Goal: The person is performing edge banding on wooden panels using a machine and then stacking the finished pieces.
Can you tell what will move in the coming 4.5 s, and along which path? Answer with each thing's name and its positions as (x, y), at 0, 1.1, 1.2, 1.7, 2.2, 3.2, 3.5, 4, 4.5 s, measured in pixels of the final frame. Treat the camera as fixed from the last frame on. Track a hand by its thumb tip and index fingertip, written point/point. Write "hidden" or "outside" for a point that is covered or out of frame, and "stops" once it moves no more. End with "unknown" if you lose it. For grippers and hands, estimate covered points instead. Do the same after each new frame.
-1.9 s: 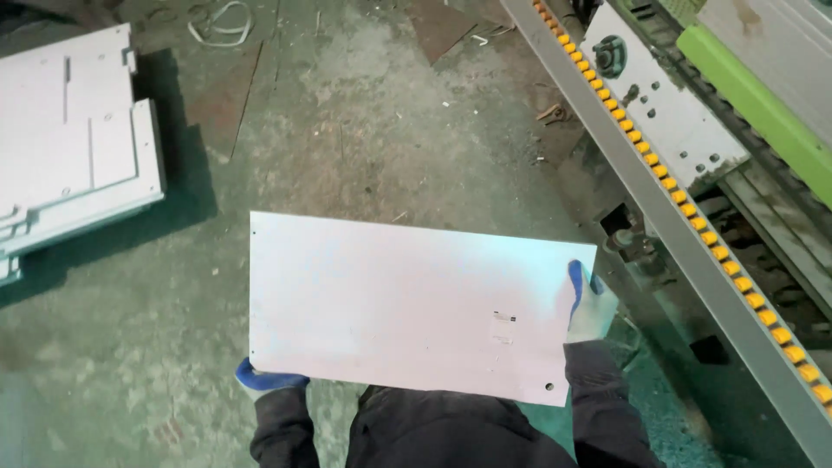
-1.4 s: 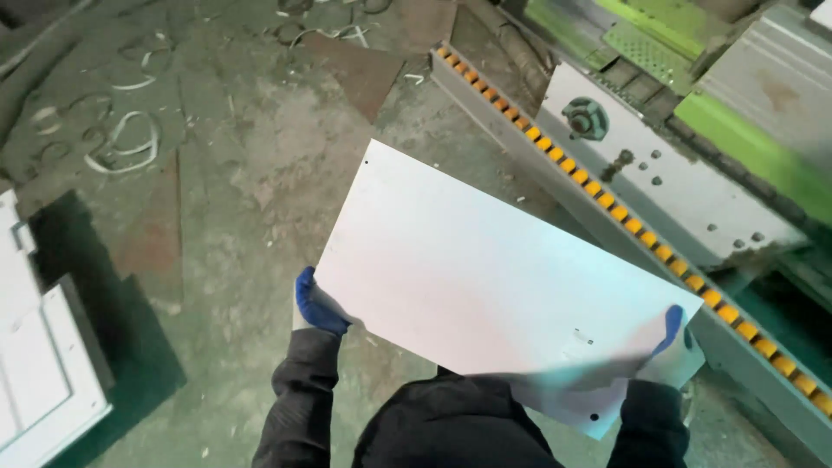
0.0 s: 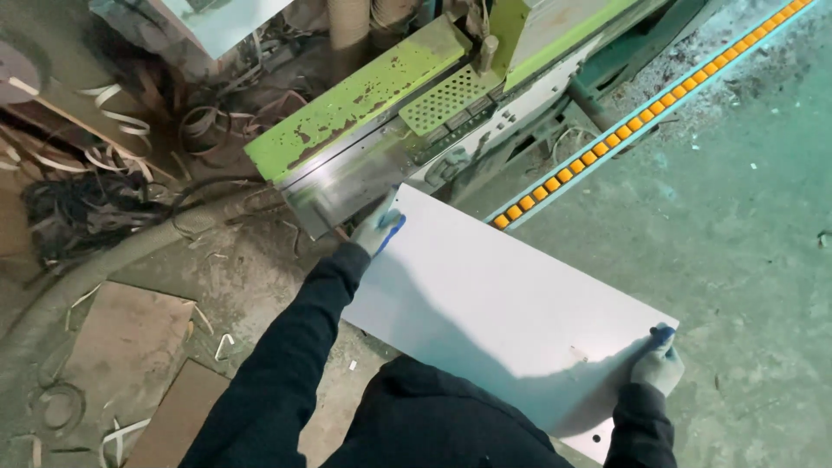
white rectangular panel with drilled holes and label: (504, 319) (478, 270) (479, 268) (472, 246) (512, 206) (702, 12) stops
left hand: (402, 214)/(395, 189) (381, 235)/(381, 243) (381, 225)/(386, 247) (406, 251)/(410, 261) (424, 200)/(426, 209) (526, 221)/(509, 192) (534, 200)/(510, 174) (602, 162)/(586, 139) (637, 136)/(621, 109)
right hand: (674, 324)/(653, 327) (610, 332)/(592, 321) (590, 355)/(563, 339) (561, 322)/(534, 306) (586, 272)/(576, 265) (654, 260)/(629, 265) (643, 296)/(617, 300) (715, 217)/(695, 222) (728, 169)/(710, 178)

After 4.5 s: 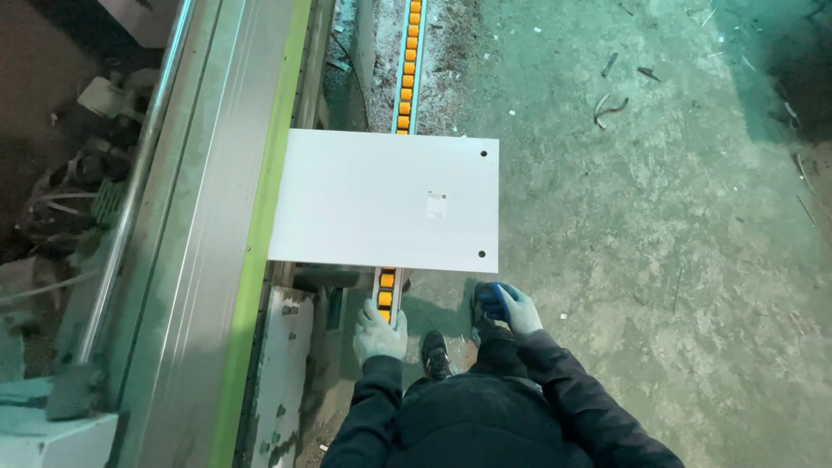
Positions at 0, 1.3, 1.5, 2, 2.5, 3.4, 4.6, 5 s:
white rectangular panel with drilled holes and label: (370, 200) (370, 200) (370, 200) (370, 200) outside outside outside outside
left hand: (401, 313)/(367, 302) (408, 159)/(377, 162) (410, 140)/(381, 144) (418, 80)/(389, 80) outside outside outside outside
right hand: (491, 283)/(487, 283) (555, 107)/(542, 113) (559, 84)/(546, 90) outside outside outside outside outside

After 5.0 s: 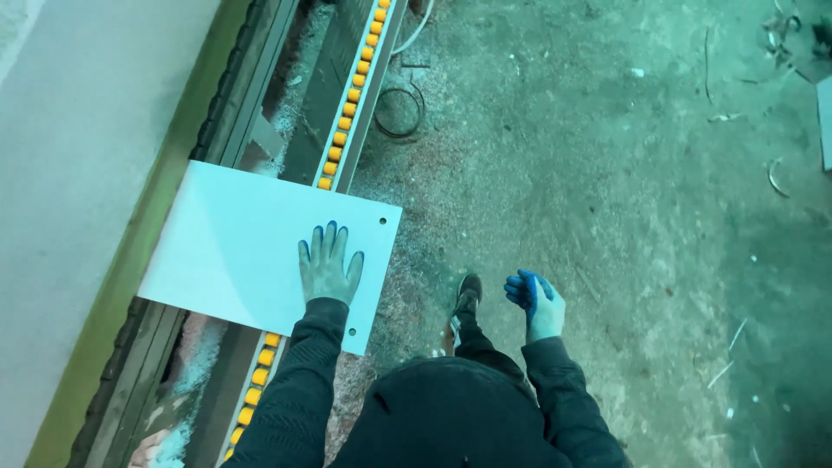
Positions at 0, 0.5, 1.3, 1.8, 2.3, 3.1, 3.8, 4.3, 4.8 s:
white rectangular panel with drilled holes and label: (257, 251) (271, 206) (304, 133) (317, 87) (335, 48) outside outside outside outside
left hand: (361, 251)/(345, 229) (382, 178)/(360, 161) (416, 65)/(395, 53) (432, 27)/(417, 10) outside outside outside outside outside
right hand: (530, 276)/(519, 272) (593, 175)/(581, 176) (559, 63)/(548, 67) (525, 55)/(514, 59) outside outside outside outside outside

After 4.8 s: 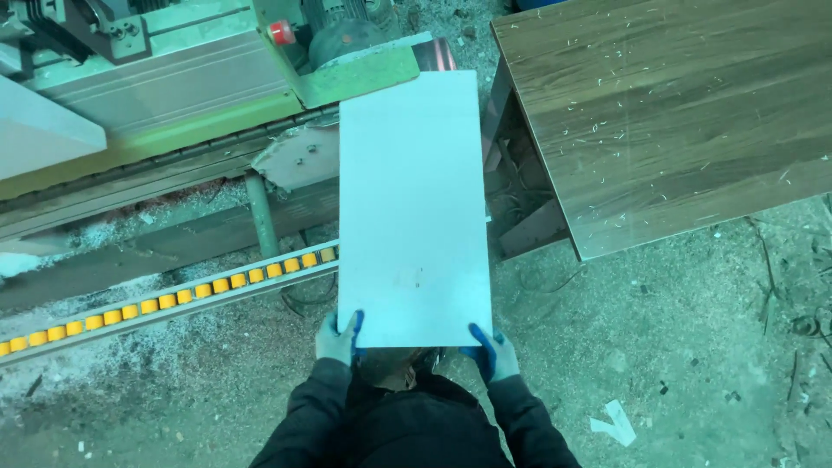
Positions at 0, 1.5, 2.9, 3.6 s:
white rectangular panel with drilled holes and label: (412, 208) outside outside outside
left hand: (363, 309)/(349, 307) outside outside outside
right hand: (472, 316)/(475, 312) (84, 374)/(135, 351) outside outside

